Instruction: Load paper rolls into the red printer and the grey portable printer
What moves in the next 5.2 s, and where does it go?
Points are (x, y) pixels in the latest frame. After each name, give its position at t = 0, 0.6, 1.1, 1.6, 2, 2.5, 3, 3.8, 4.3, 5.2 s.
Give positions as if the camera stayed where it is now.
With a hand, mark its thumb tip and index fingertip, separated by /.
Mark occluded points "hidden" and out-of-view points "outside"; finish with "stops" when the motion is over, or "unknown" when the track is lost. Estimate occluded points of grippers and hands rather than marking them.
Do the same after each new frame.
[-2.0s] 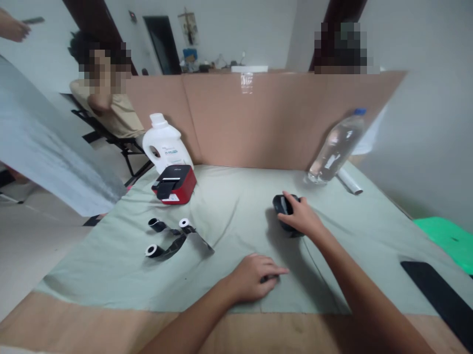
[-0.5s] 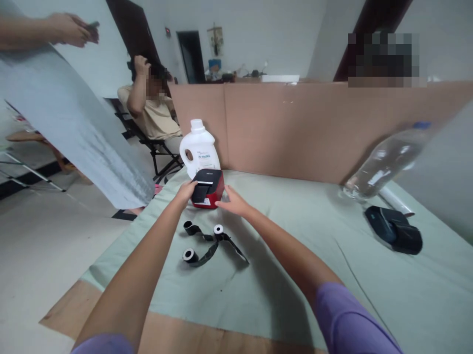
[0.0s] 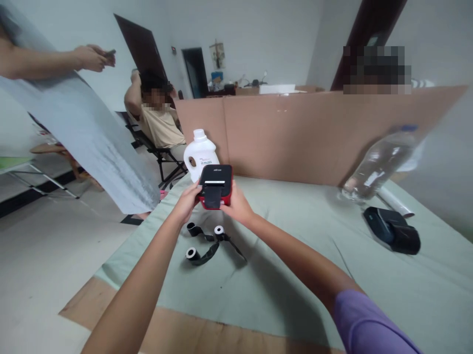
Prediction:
red and black printer: (216, 187) (293, 237) (291, 241) (292, 245) (293, 244) (292, 244) (293, 245) (293, 245) (293, 246) (293, 238)
left hand: (203, 188)/(203, 180) (277, 244)/(272, 225) (275, 247)/(270, 230) (274, 249)/(271, 231) (271, 246)/(271, 245) (275, 246)/(266, 255) (275, 247)/(267, 254) (277, 248)/(270, 254) (275, 247)/(269, 250) (292, 274)/(299, 267)
right hand: (216, 205)/(225, 180) (299, 264)/(310, 230) (295, 269)/(306, 236) unknown

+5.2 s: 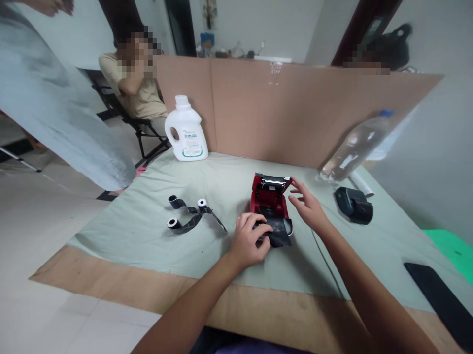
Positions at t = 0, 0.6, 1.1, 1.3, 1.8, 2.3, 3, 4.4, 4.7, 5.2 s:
black paper roll with white core: (202, 206) (202, 206) (202, 206) (202, 206) (202, 206) (202, 206) (206, 203) (265, 204) (269, 206) (276, 198)
black paper roll with white core: (269, 211) (268, 208) (274, 206) (271, 191) (189, 160) (193, 188) stops
left hand: (266, 237)/(272, 231) (264, 239)/(269, 233) (282, 279)/(281, 272) (310, 335)/(297, 309) (299, 302)/(290, 294) (299, 282)/(290, 277) (296, 295)/(287, 289) (272, 208)/(262, 189) (274, 209)/(267, 191) (264, 224)/(256, 208)
right hand: (292, 196)/(290, 178) (268, 210)/(265, 214) (273, 211)/(269, 207) (263, 199)/(262, 192) (186, 167)/(187, 161) (186, 188)/(193, 182) (206, 204)/(205, 202) (268, 204)/(268, 198) (268, 207)/(269, 202) (281, 200)/(274, 201)

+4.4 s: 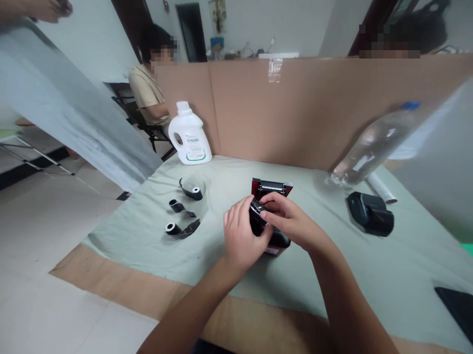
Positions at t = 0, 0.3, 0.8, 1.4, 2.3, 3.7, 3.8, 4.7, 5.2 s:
black paper roll with white core: (257, 213) (262, 215) (272, 206) (265, 209) (267, 219) hidden hidden hidden hidden
left hand: (265, 218)/(254, 197) (268, 218)/(260, 199) (257, 234)/(249, 216) (273, 249)/(275, 243) (263, 251)/(271, 246) (254, 215)/(245, 217) (253, 216)/(245, 218) (252, 218)/(245, 220) (257, 222)/(267, 228)
right hand: (259, 213)/(260, 206) (261, 216)/(262, 211) (278, 208)/(270, 208) (270, 211)/(262, 210) (290, 192)/(288, 199) (284, 223)/(285, 208) stops

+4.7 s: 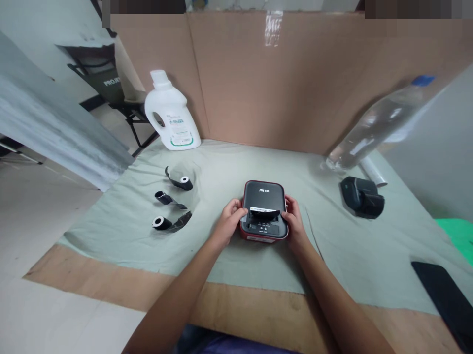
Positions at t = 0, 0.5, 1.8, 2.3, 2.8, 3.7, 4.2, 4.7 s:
red and black printer: (264, 211) (265, 211) (181, 152) (181, 156) stops
dark grey portable printer: (362, 198) (362, 198) (362, 198) (362, 198) (362, 198) (362, 198) (361, 197) (348, 196)
black paper roll with white core: (186, 183) (186, 183) (186, 183) (186, 183) (186, 183) (196, 213) (191, 231) (184, 229)
left hand: (247, 209)/(240, 211) (254, 213)/(264, 219) (171, 154)/(176, 141) (170, 157)/(176, 148) unknown

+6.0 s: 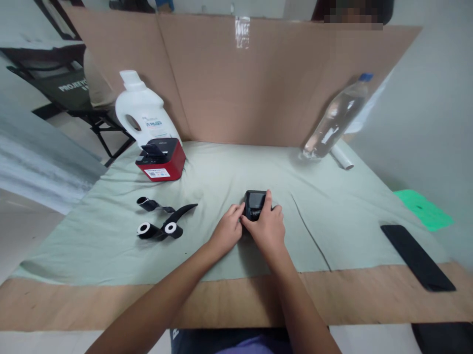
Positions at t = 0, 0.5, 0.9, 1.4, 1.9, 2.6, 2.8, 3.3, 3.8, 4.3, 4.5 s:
left hand: (237, 223)/(248, 203) (238, 223)/(247, 203) (236, 222)/(246, 204) (236, 221)/(247, 205) (235, 221)/(247, 205) (237, 217)/(244, 207) (238, 216)/(244, 206) (237, 216)/(244, 206) (241, 213)/(247, 218) (240, 212)/(247, 198) (239, 211)/(248, 197)
right hand: (244, 213)/(269, 191) (244, 216)/(270, 192) (269, 196)/(265, 187) stops

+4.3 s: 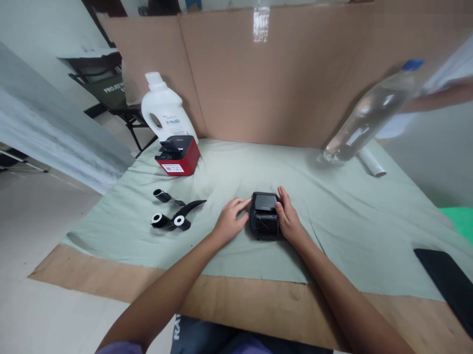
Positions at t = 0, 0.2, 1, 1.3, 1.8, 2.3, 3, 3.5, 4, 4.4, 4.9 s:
black paper roll with white core: hidden hidden (266, 203) (267, 203) (268, 198) (142, 218) (105, 230) (126, 228) (135, 225) (137, 228) (140, 231)
left hand: (245, 213)/(254, 200) (245, 211)/(255, 198) (244, 203)/(254, 187) (261, 206)/(264, 202) (261, 203)/(264, 196) (145, 224)/(154, 219) (113, 223)/(103, 229) (141, 222)/(130, 225) (147, 222)/(123, 222) (147, 225)/(168, 213) (154, 226)/(164, 216)
right hand: (276, 202)/(278, 186) (276, 203)/(281, 185) (281, 201)/(283, 185) (282, 201)/(282, 186) (290, 199)/(285, 186) (290, 198)/(284, 188) (288, 197)/(283, 188) (286, 198)/(282, 189) stops

